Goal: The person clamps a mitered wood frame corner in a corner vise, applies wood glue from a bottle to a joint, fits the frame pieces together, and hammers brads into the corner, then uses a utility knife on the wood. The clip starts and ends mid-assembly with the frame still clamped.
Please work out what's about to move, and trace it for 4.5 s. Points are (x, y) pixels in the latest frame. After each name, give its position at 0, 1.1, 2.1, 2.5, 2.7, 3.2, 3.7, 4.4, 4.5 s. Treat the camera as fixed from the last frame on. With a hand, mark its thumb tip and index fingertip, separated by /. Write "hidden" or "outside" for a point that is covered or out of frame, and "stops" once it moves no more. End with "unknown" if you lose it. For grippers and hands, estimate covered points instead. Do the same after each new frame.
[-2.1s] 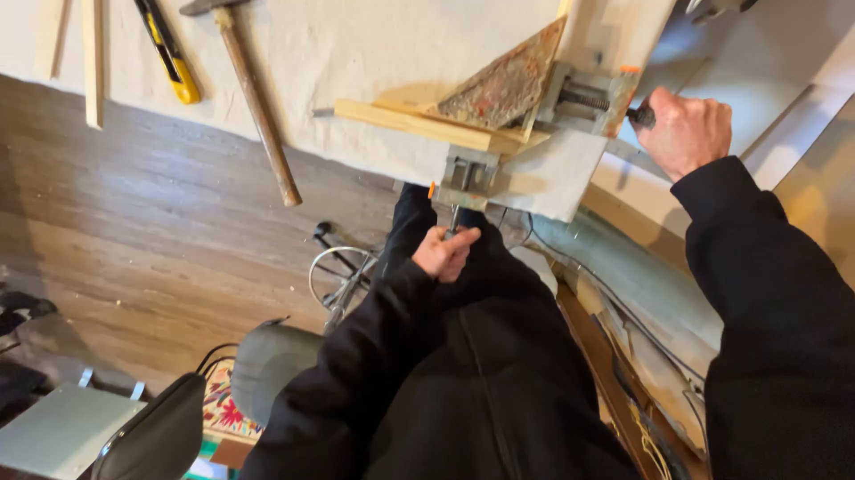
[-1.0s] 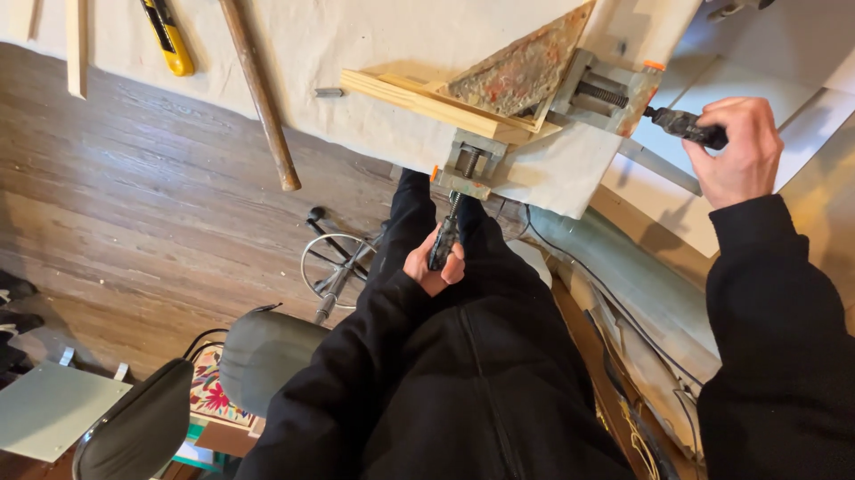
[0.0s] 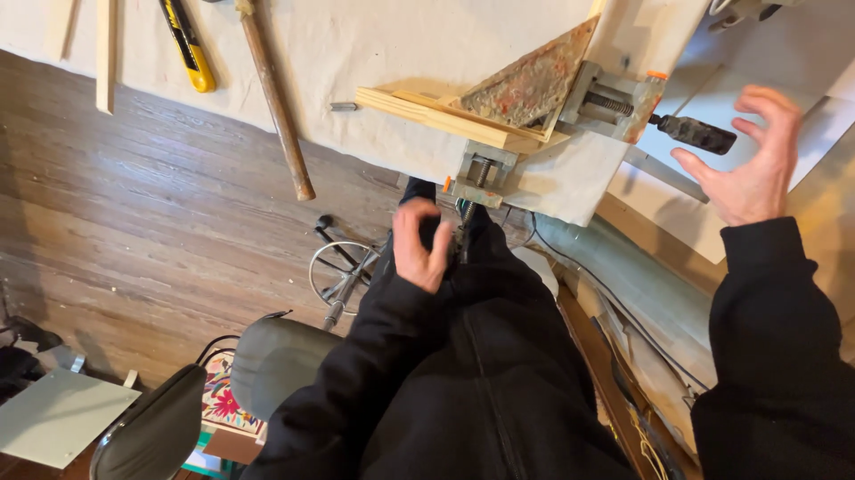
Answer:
yellow and black utility knife: (187, 43) (187, 43) (187, 43) (187, 43) (187, 43) (187, 43) (187, 43) (279, 105) (412, 167)
L-shaped wooden frame corner: (546, 135) (543, 127) (352, 32) (301, 138) (240, 219) (144, 84) (164, 68) (159, 34) (159, 34)
left hand: (447, 223)/(433, 209) (468, 68)/(450, 8) (284, 127)/(257, 63) (262, 205)/(211, 160) (233, 248)/(182, 214) (173, 166)/(144, 160) (189, 138)/(162, 131) (297, 163)/(283, 146) (408, 216)/(398, 195)
right hand: (678, 153)/(742, 113) (580, 28)/(609, 17) (398, 127)/(399, 89) (331, 157)/(332, 109) (271, 233)/(258, 182) (351, 219)/(326, 202) (377, 214)/(360, 198) (389, 172)/(347, 144) (448, 173)/(401, 136)

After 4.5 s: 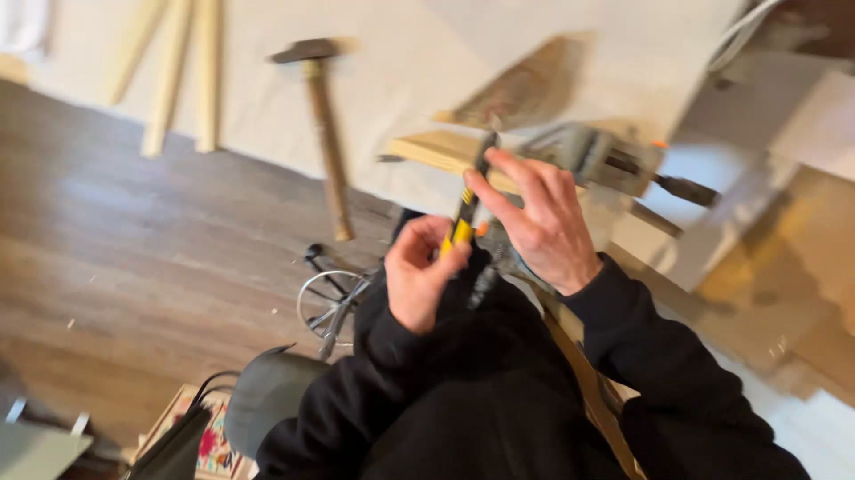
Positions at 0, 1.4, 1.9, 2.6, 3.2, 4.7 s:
yellow and black utility knife: (469, 200) (579, 253) (595, 237) (602, 248) stops
left hand: (457, 244)/(446, 223) (526, 200)/(540, 170) stops
right hand: (510, 208)/(477, 176) (558, 233)/(565, 218) (571, 224)/(578, 207) (580, 224)/(591, 208) (583, 227)/(593, 217) (574, 230)/(580, 215)

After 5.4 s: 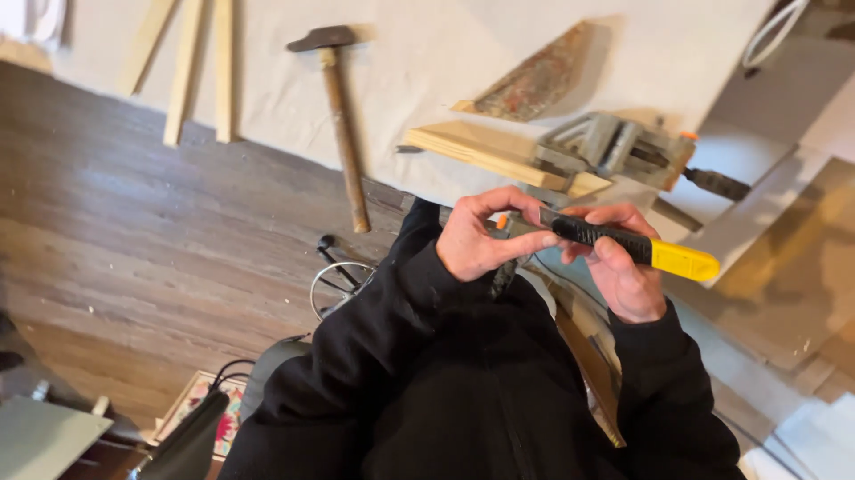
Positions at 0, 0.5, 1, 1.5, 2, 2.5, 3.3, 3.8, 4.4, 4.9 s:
yellow and black utility knife: (631, 245) (501, 202) (343, 129) (314, 97) (310, 106) stops
short wooden strip: (148, 43) (148, 43) (148, 43) (148, 43) outside outside (365, 141) (303, 167) (285, 174) (302, 179)
long wooden strip: (184, 69) (184, 69) (184, 69) (184, 69) (184, 69) (184, 69) (162, 7) (283, 90) (320, 164) (325, 174)
left hand: (546, 242)/(543, 218) (377, 253)/(388, 257) (215, 213)/(197, 198) (163, 91)/(132, 67) (119, 58)/(90, 29) (152, 105)/(153, 79) (160, 38)/(141, 8) (268, 168)/(233, 102) (331, 210)/(289, 157) (345, 212)/(298, 170)
right hand: (603, 243)/(596, 219) (467, 193)/(462, 211) (350, 144)/(329, 149) (334, 141)/(309, 137) (294, 152)/(281, 144) (259, 127)/(252, 107) (408, 117)/(407, 103) (341, 126)/(346, 98) (335, 137)/(346, 120) (339, 160)/(354, 135)

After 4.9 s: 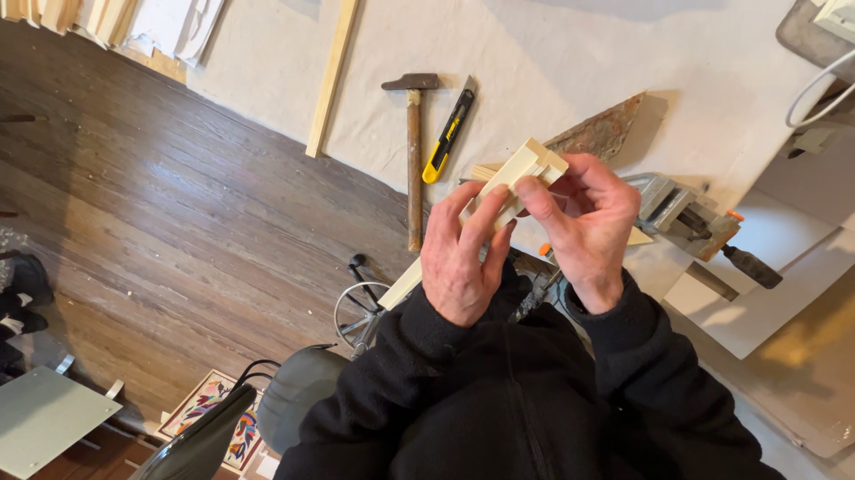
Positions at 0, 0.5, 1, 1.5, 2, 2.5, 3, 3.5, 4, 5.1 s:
white glue bottle: outside outside outside outside outside outside (523, 8) (629, 42) (626, 97) (647, 115)
short wooden strip: (518, 193) (524, 196) (528, 192) (535, 189) (424, 200) (350, 251) (372, 251) (405, 277) (449, 307) (466, 323)
long wooden strip: (489, 193) (494, 195) (498, 193) (503, 191) (406, 204) (346, 250) (366, 243) (392, 262) (423, 291) (438, 311)
left hand: (509, 229)/(500, 186) (507, 234)/(501, 196) (510, 233)/(502, 196) (514, 232)/(505, 197) (429, 230)/(413, 200) (382, 267)/(359, 242) (390, 261)/(373, 235) (419, 271)/(406, 241) (453, 294)/(447, 262) (472, 326)/(473, 281)
right hand: (527, 182)/(537, 164) (536, 185)/(549, 173) (535, 186)/(548, 172) (537, 185)/(550, 176) (554, 12)/(475, 41) outside (478, 78)/outside (709, 38)/outside (686, 99)/(570, 77) (743, 102)/(627, 38)

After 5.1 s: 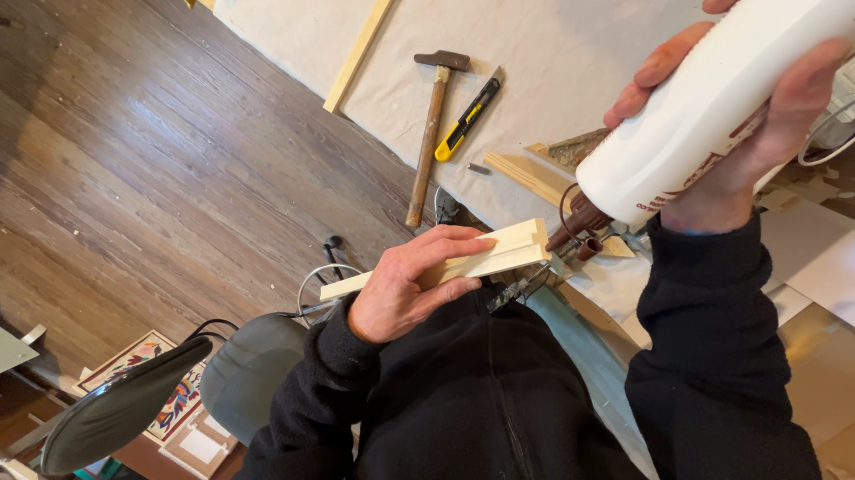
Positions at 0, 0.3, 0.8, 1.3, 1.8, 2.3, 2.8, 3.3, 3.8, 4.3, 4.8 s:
white glue bottle: (708, 107) (710, 110) (709, 116) (706, 115) (691, 64) outside hidden hidden hidden hidden hidden
short wooden strip: (497, 263) (500, 264) (502, 268) (505, 272) (504, 268) (474, 240) (466, 228) (531, 262) (553, 290) (558, 303) (560, 307)
long wooden strip: (468, 248) (470, 249) (470, 251) (471, 255) (470, 251) (432, 234) (423, 221) (489, 238) (515, 261) (515, 273) (518, 276)
left hand: (476, 289)/(488, 243) (476, 290)/(491, 246) (477, 293)/(493, 248) (478, 296)/(494, 251) (476, 295)/(492, 250) (441, 270)/(458, 224) (430, 257)/(442, 208) (487, 280)/(514, 238) (510, 301)/(540, 261) (513, 313)/(541, 274) (517, 320)/(546, 282)
right hand: (818, 101)/(707, 28) (822, 103)/(710, 31) (817, 104)/(708, 35) (811, 99)/(707, 34) (732, 57)/(658, 47) outside (525, 1)/outside (613, 245)/(586, 219) (646, 308)/(615, 287) (661, 290)/(629, 267) (655, 284)/(628, 254)

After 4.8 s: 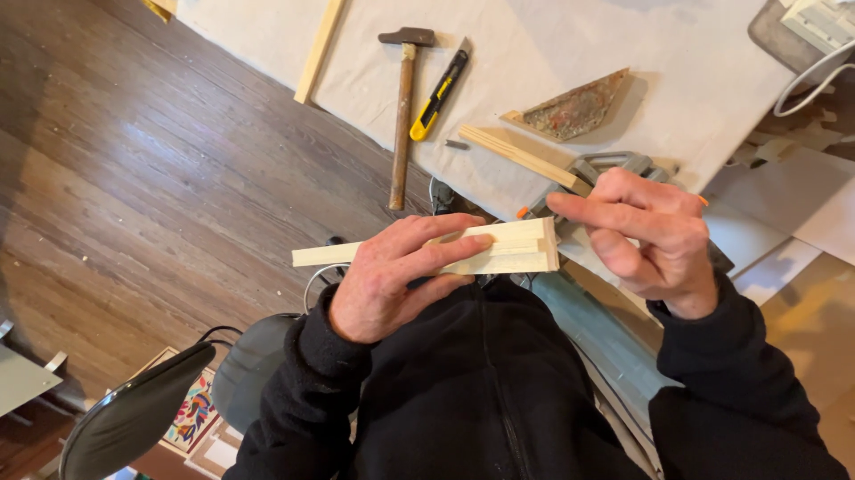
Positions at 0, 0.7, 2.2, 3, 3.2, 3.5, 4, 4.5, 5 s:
short wooden strip: (505, 264) (504, 258) (499, 244) (507, 249) (509, 249) (512, 248) (523, 242) (556, 244) (547, 232)
long wooden strip: (461, 240) (458, 235) (450, 225) (460, 230) (464, 229) (467, 227) (492, 219) (517, 221) (507, 211)
left hand: (468, 284)/(485, 240) (463, 276)/(479, 230) (457, 266)/(478, 219) (465, 274)/(483, 227) (466, 276)/(485, 227) (466, 273)/(484, 225) (485, 255)/(511, 215) (516, 250)/(554, 220) (516, 244)/(561, 216)
right hand: (596, 229)/(563, 203) (614, 278)/(576, 250) (583, 311)/(542, 224) (636, 305)/(558, 211) (641, 303)/(569, 217) (668, 324)/(586, 223) (574, 302)/(566, 284) (556, 324)/(561, 295) (625, 303)/(631, 291)

